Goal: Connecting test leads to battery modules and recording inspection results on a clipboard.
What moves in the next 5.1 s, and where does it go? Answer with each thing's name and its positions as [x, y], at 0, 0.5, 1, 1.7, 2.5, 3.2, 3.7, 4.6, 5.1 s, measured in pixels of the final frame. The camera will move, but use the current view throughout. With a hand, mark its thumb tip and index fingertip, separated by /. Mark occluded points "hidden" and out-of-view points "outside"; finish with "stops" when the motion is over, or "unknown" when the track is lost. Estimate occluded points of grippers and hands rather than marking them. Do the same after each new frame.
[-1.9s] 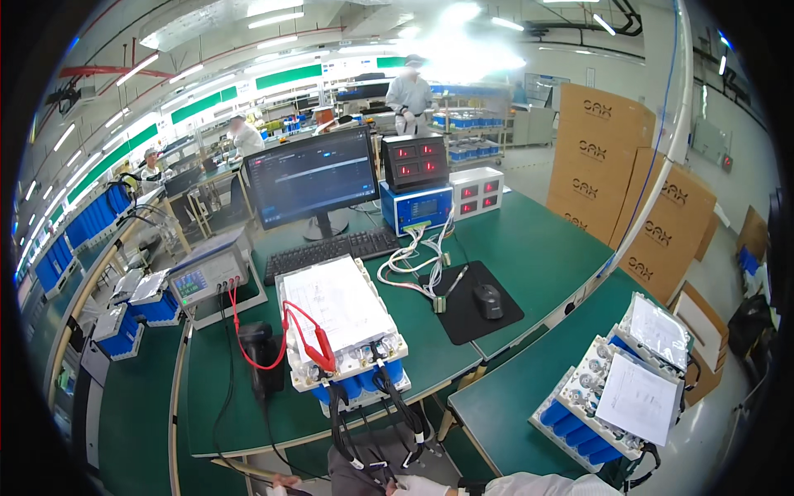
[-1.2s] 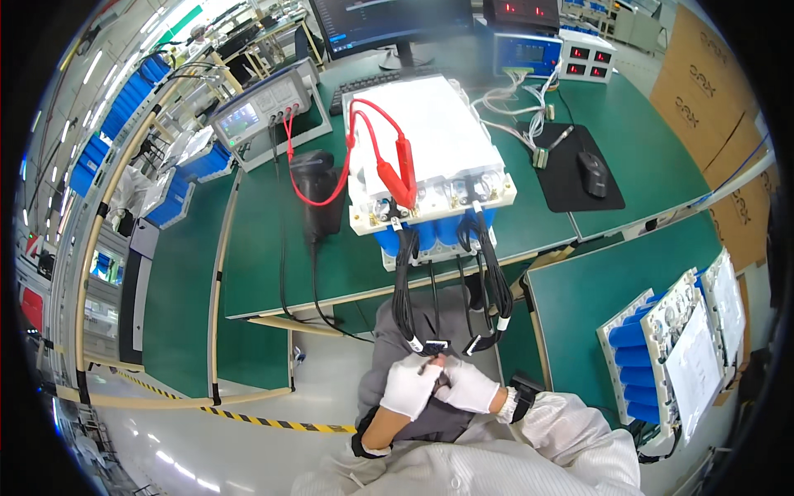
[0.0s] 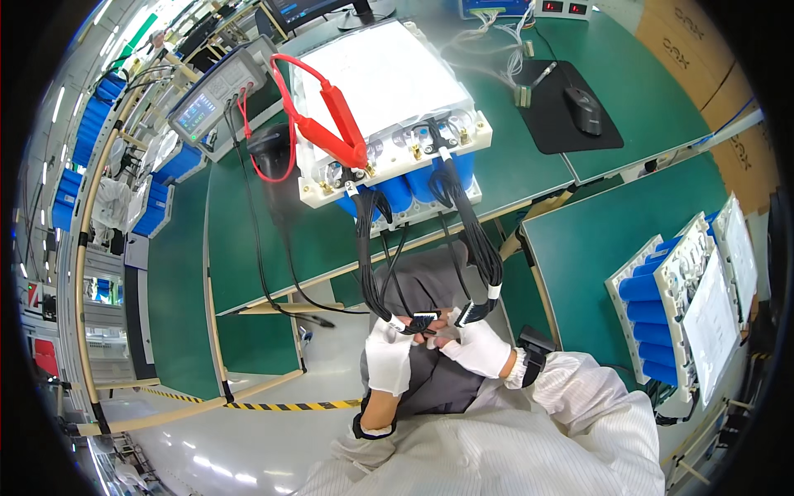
red test lead with alligator clip: [341, 134] [341, 134] [341, 134] [341, 134] [396, 114] stops
black test lead with alligator clip: [318, 321] [318, 321] hidden hidden hidden hidden [317, 324] [393, 342] [400, 351]
thin black battery wire: [392, 270] [392, 269] [413, 271] stops
thin black battery wire: [454, 257] [454, 257] [457, 263] [453, 257] [444, 252] [445, 259] [446, 261] [435, 266] [471, 273]
left hand: [412, 327]/[409, 320] [417, 326]/[414, 323] [426, 326]/[426, 327] [303, 210]/[294, 166] [357, 82]/[397, 88] [279, 300]/[258, 297] [323, 317]/[320, 316] [380, 327]/[380, 314] [374, 333]/[381, 323]
right hand: [441, 341]/[433, 321] [441, 333]/[435, 328] [444, 333]/[439, 325] [466, 296]/[459, 288] [455, 304]/[449, 311] [451, 308]/[438, 319] [452, 319]/[438, 325] [439, 333]/[435, 348] [440, 333]/[438, 337]

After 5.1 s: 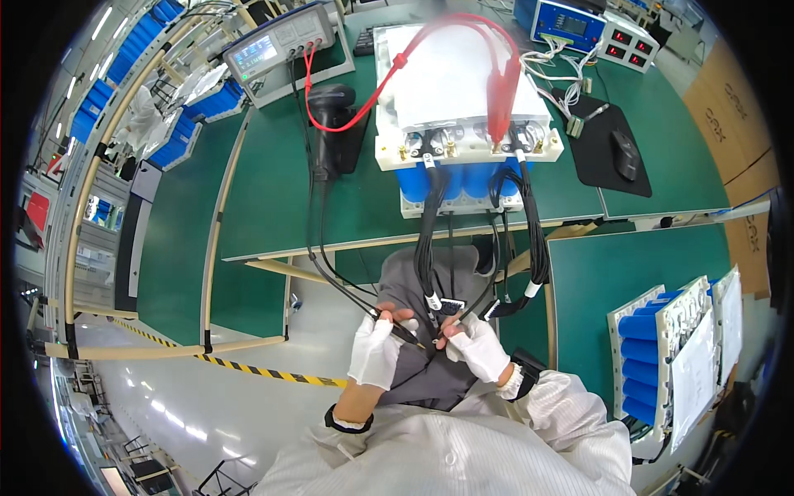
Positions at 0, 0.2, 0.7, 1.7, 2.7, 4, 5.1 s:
black test lead with alligator clip: [407, 336] [411, 335] [413, 330] [409, 302] [411, 302] hidden [435, 317]
thin black battery wire: [493, 275] [493, 275] [492, 269] [486, 252] [487, 250] hidden [451, 261]
left hand: [383, 313]/[392, 305] [387, 312]/[396, 307] [394, 313]/[402, 308] [414, 302]/[416, 293] [414, 300]/[416, 293] [318, 307]/[306, 299] [441, 315]/[429, 305]
right hand: [448, 327]/[445, 331] [449, 327]/[445, 330] [448, 329]/[446, 332] [609, 169]/[626, 150] [623, 194]/[632, 177] [436, 347]/[436, 349] [457, 332]/[442, 313]

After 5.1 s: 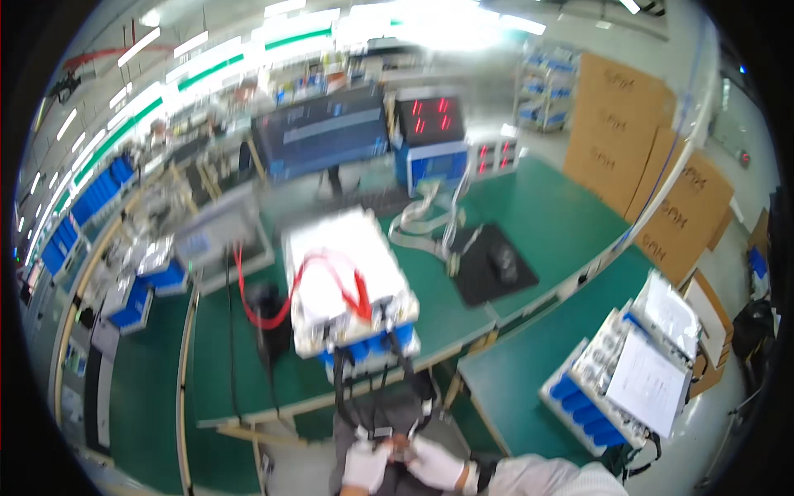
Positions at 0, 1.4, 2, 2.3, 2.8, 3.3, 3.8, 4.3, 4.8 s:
red test lead with alligator clip: [359, 299] [359, 299] [369, 298] [384, 289] [392, 288] stops
black test lead with alligator clip: [387, 449] [283, 446] hidden hidden hidden hidden [269, 433] [305, 462] [372, 453]
thin black battery wire: [382, 403] [396, 393] stops
left hand: [391, 446]/[380, 441] [394, 449]/[392, 448] [346, 274]/[362, 272] [354, 259]/[374, 267] [365, 294]/[361, 277] [260, 423]/[241, 422] [273, 429]/[258, 434] [310, 456]/[305, 454] [353, 444]/[348, 438]
right hand: [409, 454]/[391, 444] [423, 435]/[425, 428] [425, 421]/[418, 426] [419, 427]/[410, 432] [417, 427]/[407, 432] [411, 433]/[403, 439] [423, 428]/[412, 436] [415, 437]/[414, 444] [414, 443]/[411, 458]

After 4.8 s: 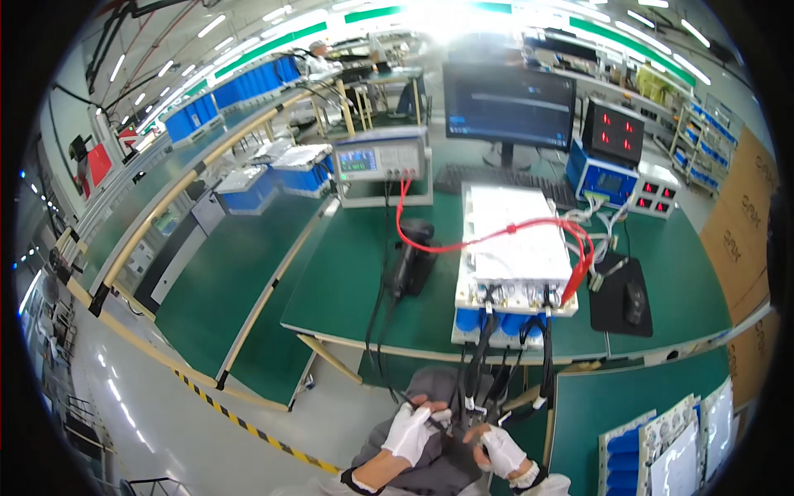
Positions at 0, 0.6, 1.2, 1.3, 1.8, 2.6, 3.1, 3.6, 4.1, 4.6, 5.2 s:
black test lead with alligator clip: [432, 420] [432, 434] [437, 434] [434, 432] [427, 408] [428, 402] [428, 401] [428, 401] [424, 400] hidden hidden
left hand: [426, 405]/[423, 397] [425, 412]/[431, 411] [430, 413]/[435, 411] [428, 412]/[434, 410] [434, 410]/[437, 406] [438, 410]/[442, 406] [434, 406]/[437, 403] [432, 406]/[435, 402] [431, 407]/[435, 402] stops
right hand: [482, 430]/[467, 442] [476, 431]/[469, 431] [477, 429]/[471, 430] [481, 427]/[477, 424] [622, 342]/[630, 335] [622, 309]/[634, 294] [623, 307]/[637, 291] [624, 309]/[634, 294] stops

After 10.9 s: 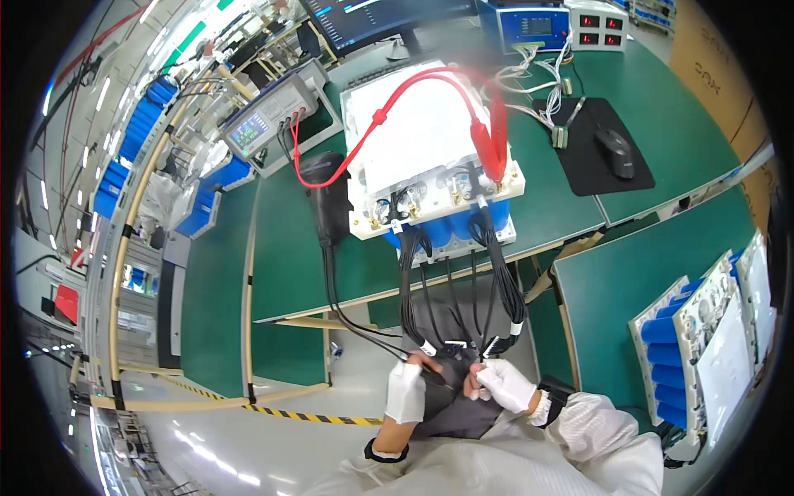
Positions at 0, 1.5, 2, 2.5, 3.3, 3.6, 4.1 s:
red test lead with alligator clip: [491, 146] [491, 146] [491, 146] [491, 146] [495, 141] [496, 93] [279, 340]
black test lead with alligator clip: [431, 373] [448, 348] [354, 355] hidden hidden hidden hidden
thin black battery wire: [493, 300] [480, 272] [479, 266] [478, 267] hidden hidden hidden
left hand: [418, 361]/[427, 365] [462, 348]/[460, 344] [450, 335]/[450, 333] [466, 347]/[464, 345] [505, 142]/[506, 123] [505, 96]/[503, 108] [282, 332]/[287, 329]
right hand: [475, 368]/[469, 387] [486, 368]/[477, 342] [481, 360]/[480, 346] [481, 361]/[478, 351] [493, 339]/[497, 324] [493, 339]/[498, 324] [546, 304]/[546, 288]

